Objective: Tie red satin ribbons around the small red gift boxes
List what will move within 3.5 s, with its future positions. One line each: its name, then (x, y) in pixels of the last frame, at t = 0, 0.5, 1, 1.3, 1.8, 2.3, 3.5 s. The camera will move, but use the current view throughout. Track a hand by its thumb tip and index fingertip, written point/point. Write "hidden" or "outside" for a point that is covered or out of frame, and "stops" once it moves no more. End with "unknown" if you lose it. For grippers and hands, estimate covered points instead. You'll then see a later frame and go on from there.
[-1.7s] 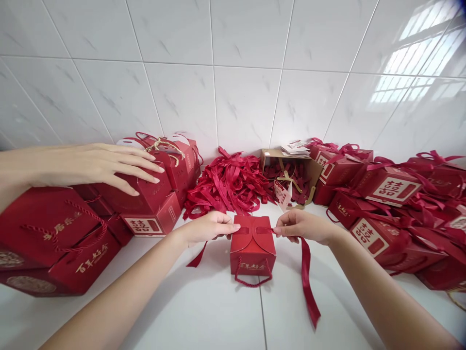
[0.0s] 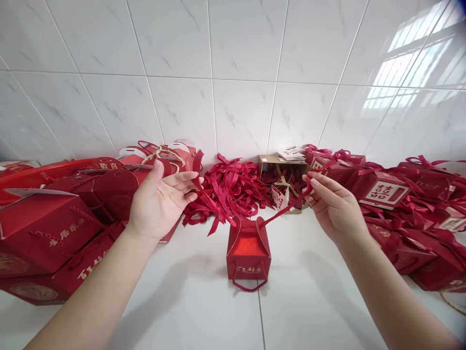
red satin ribbon: (271, 219) (275, 220) (270, 217) (270, 210) (268, 198) (251, 191) (255, 198)
left hand: (170, 160)/(191, 173) (197, 177)/(192, 168) (194, 157)/(194, 158) (208, 149)/(209, 147) (243, 152)/(239, 155) (239, 178)/(237, 169) (214, 185)/(218, 170)
right hand: (312, 180)/(310, 174) (323, 175)/(326, 160) (311, 159)/(308, 160) (300, 148)/(298, 149) (263, 159)/(260, 161) (261, 184)/(245, 183) (285, 189)/(289, 208)

